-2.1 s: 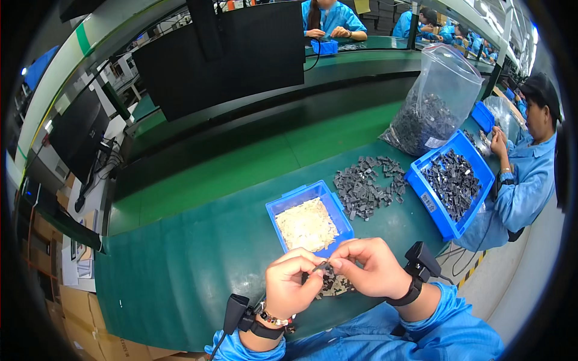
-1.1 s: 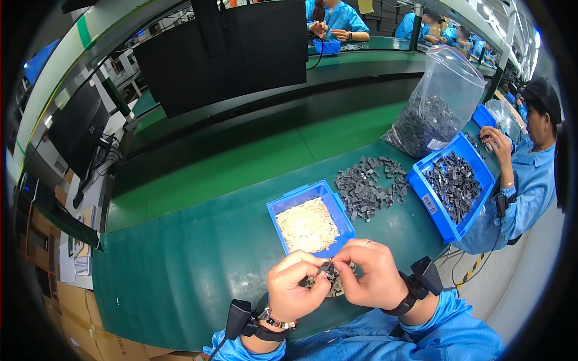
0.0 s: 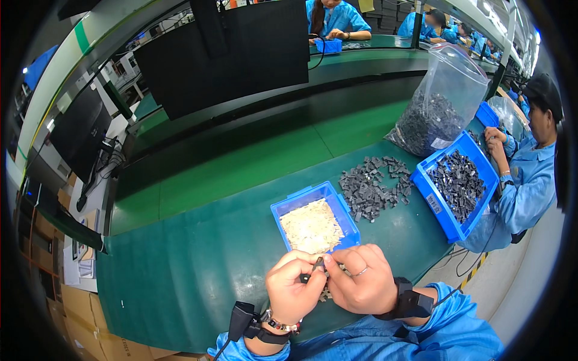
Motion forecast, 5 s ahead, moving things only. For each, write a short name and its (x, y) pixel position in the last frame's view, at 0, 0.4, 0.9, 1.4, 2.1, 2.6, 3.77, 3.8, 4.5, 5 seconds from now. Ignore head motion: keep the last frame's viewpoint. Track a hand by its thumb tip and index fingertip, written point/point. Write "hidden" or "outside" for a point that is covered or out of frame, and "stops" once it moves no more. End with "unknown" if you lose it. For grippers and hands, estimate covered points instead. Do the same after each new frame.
small black plastic part: (319, 264) (319, 259) (342, 269) hidden hidden hidden hidden hidden hidden hidden
small black sticker with beige backing: hidden hidden hidden hidden hidden hidden (344, 250) (339, 249) (313, 244) (314, 244)
left hand: (321, 266)/(315, 271) (319, 264)/(318, 268) (342, 281)/(344, 278) (292, 252)/(297, 261) (309, 251)/(308, 256) (316, 253)/(313, 260) (320, 253)/(318, 249) (320, 253)/(319, 246) (311, 250)/(311, 248) (312, 249)/(314, 250)
right hand: (333, 276)/(327, 259) (335, 275)/(325, 264) (348, 273)/(345, 263) (463, 198)/(462, 193) (363, 266)/(359, 260) (362, 263)/(361, 262) (355, 258)/(353, 253) (350, 256)/(349, 251) (330, 253)/(321, 247) (326, 251)/(318, 246)

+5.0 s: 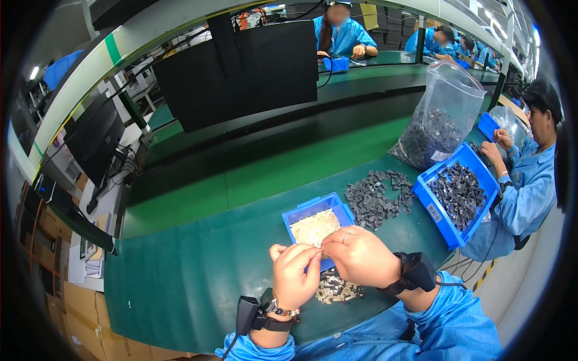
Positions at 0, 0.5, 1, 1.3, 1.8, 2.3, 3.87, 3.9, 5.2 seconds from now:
left hand: (319, 254)/(320, 255) (312, 250)/(314, 251) (311, 250)/(313, 246) (309, 248)/(310, 245) (309, 251)/(313, 247) (314, 252)/(317, 253) (319, 254)/(321, 257) (319, 254)/(321, 257) (305, 256)/(311, 246)
right hand: (331, 255)/(325, 251) (335, 243)/(331, 240) (324, 247)/(319, 245) (325, 249)/(322, 247) (325, 249)/(320, 249) (327, 252)/(325, 252) (339, 259)/(332, 254) (339, 259)/(331, 255) (413, 208)/(405, 195)

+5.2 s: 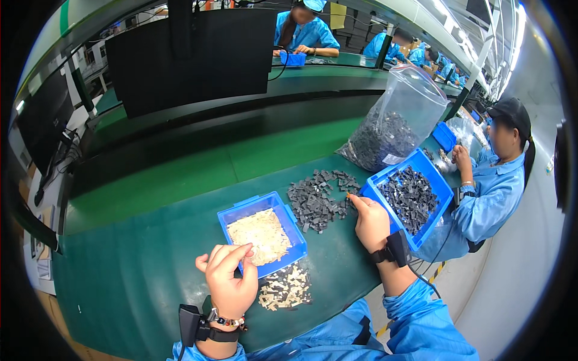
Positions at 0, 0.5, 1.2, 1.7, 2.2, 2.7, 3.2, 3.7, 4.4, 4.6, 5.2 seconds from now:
small black plastic part: hidden (305, 254) (280, 256) (280, 256) (280, 257) (283, 258) (272, 267) (272, 268) hidden hidden hidden
left hand: (246, 260)/(251, 249) (274, 270)/(277, 261) (261, 262)/(269, 259) (263, 264)/(271, 261) (264, 263)/(272, 260) (266, 265)/(273, 261) (264, 267)/(269, 266) (262, 266)/(265, 269) (261, 267)/(260, 267) (264, 260)/(264, 260) (265, 263)/(266, 262)
right hand: (362, 211)/(353, 197) (307, 262)/(312, 222) (282, 263)/(279, 259) (281, 263)/(279, 261) (283, 264)/(282, 262) (283, 264)/(283, 264) (277, 276)/(273, 265) (272, 277)/(270, 264) (412, 204)/(423, 186) (374, 241)/(370, 229) (314, 282)/(314, 278)

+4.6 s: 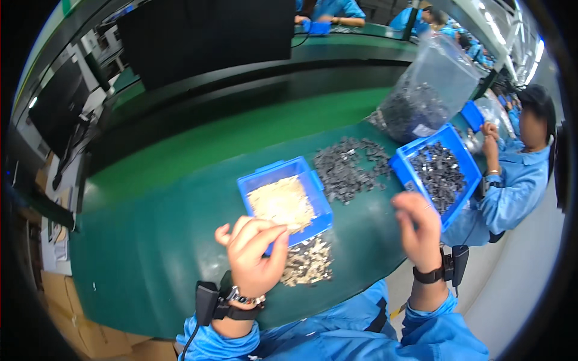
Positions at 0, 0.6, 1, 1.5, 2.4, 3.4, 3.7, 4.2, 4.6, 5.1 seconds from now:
small black sticker with beige backing: hidden hidden (330, 253) (296, 232) (281, 222) (279, 218) (283, 218) (285, 223) (286, 223) (281, 224)
left hand: (283, 233)/(283, 233) (283, 236)/(285, 235) (291, 240)/(294, 239) (289, 237)/(288, 237) (279, 229)/(282, 232) (269, 227)/(274, 226) (272, 227)/(277, 224) (279, 230)/(280, 229) (281, 231)/(285, 228) (279, 232)/(280, 234)
right hand: (399, 217)/(396, 204) (334, 259)/(334, 254) (333, 250)/(332, 243) (306, 235)/(304, 231) (295, 232)/(288, 226) (310, 217)/(299, 208) (295, 224)/(287, 217) (294, 225)/(293, 225) stops

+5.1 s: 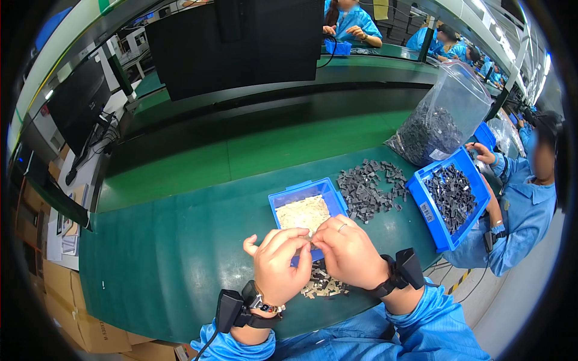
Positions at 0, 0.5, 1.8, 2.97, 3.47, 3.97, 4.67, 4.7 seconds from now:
small black sticker with beige backing: (309, 237) (299, 229) hidden hidden hidden hidden hidden hidden
left hand: (306, 245)/(307, 247) (294, 243)/(300, 238) (301, 241)/(303, 239) (307, 250)/(312, 246) stops
right hand: (320, 244)/(319, 242) (332, 236)/(330, 235) (383, 214)/(387, 198) (326, 252)/(325, 226) (327, 251)/(325, 250) stops

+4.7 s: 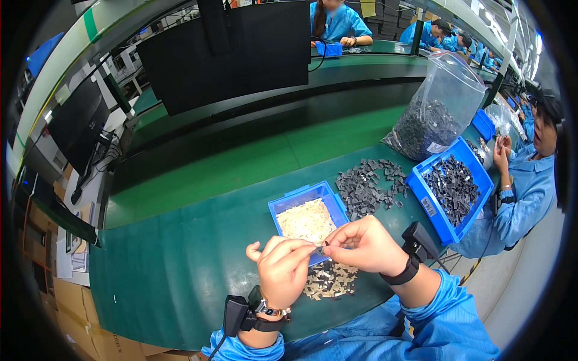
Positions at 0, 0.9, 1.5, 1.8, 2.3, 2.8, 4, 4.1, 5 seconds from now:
small black plastic part: (322, 248) (320, 256) (308, 254) hidden hidden hidden hidden hidden hidden
small black sticker with beige backing: hidden hidden hidden hidden hidden (356, 268) (318, 247) (316, 245) hidden
left hand: (307, 252)/(314, 251) (311, 257)/(316, 259) (305, 257)/(303, 260) (309, 257)/(305, 254) (305, 247)/(307, 244) (307, 249)/(310, 246) (315, 253)/(314, 254) stops
right hand: (326, 253)/(326, 252) (325, 260)/(321, 251) (308, 262)/(309, 250) (379, 228)/(383, 220) (386, 258)/(380, 253) (360, 270)/(357, 265) (327, 253)/(320, 247) (326, 250)/(318, 244) (329, 252)/(321, 248)

